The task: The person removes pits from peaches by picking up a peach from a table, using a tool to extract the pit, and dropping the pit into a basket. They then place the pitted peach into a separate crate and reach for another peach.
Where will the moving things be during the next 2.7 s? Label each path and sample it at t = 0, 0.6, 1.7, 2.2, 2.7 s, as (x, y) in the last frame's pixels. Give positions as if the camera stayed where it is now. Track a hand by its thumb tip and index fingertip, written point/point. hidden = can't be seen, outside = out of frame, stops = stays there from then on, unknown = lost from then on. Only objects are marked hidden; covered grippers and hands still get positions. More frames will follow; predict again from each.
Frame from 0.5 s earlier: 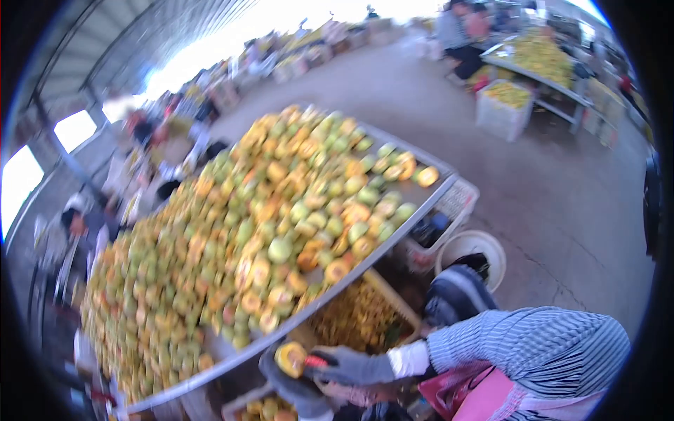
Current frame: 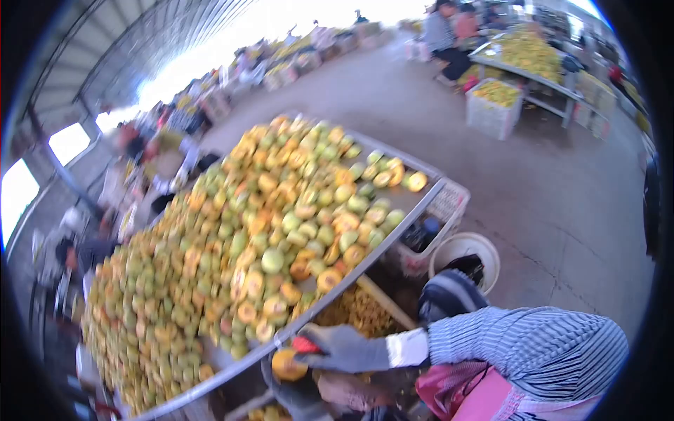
yellow peach half: (289, 365) (283, 376) (294, 366) (300, 371) (304, 372)
red-handled pitting tool: (303, 344) (311, 374) (316, 359) stops
left hand: (279, 363)/(271, 351) (273, 372)/(277, 364) (273, 355)/(288, 353) (303, 367)/(279, 361) (316, 372)/(288, 365)
right hand: (301, 361)/(303, 337) (313, 386)/(315, 370) (324, 372)/(328, 354) (326, 366)/(321, 348) (325, 363)/(324, 350)

